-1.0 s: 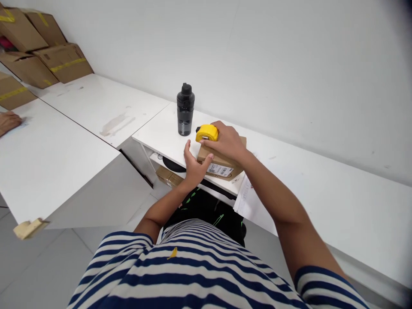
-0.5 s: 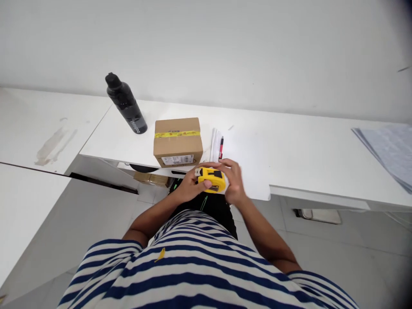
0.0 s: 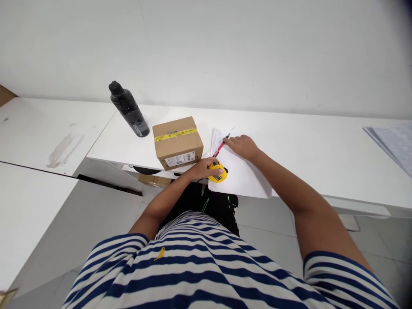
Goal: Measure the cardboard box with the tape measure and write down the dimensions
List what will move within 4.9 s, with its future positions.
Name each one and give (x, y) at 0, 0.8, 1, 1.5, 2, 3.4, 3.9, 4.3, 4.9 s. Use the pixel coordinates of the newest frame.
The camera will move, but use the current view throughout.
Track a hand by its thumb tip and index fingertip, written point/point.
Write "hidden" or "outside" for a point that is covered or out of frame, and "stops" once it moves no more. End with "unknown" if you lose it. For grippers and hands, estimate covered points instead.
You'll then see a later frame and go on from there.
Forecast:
yellow tape measure: (218, 173) (218, 172) (219, 173) (218, 172) (219, 171) (218, 172) (218, 172) (224, 175) (212, 152)
red and black pen: (221, 146) (236, 143) (235, 143) (236, 143) (236, 143) (237, 144) (229, 144) (220, 144) hidden
left hand: (225, 173)/(220, 169) (227, 173)/(220, 171) (226, 173)/(220, 171) (226, 172)/(219, 170) (226, 171)/(220, 169) (225, 171)/(219, 169) (225, 172)/(219, 169) (230, 194)/(225, 166) (179, 158)/(172, 166)
right hand: (231, 144)/(223, 141) (219, 140)/(224, 149) (218, 142)/(223, 150) (220, 142)/(225, 149) (222, 143)/(226, 150) (222, 144)/(228, 150) (232, 139)/(231, 136) (238, 178)/(218, 159) (203, 161)/(215, 126)

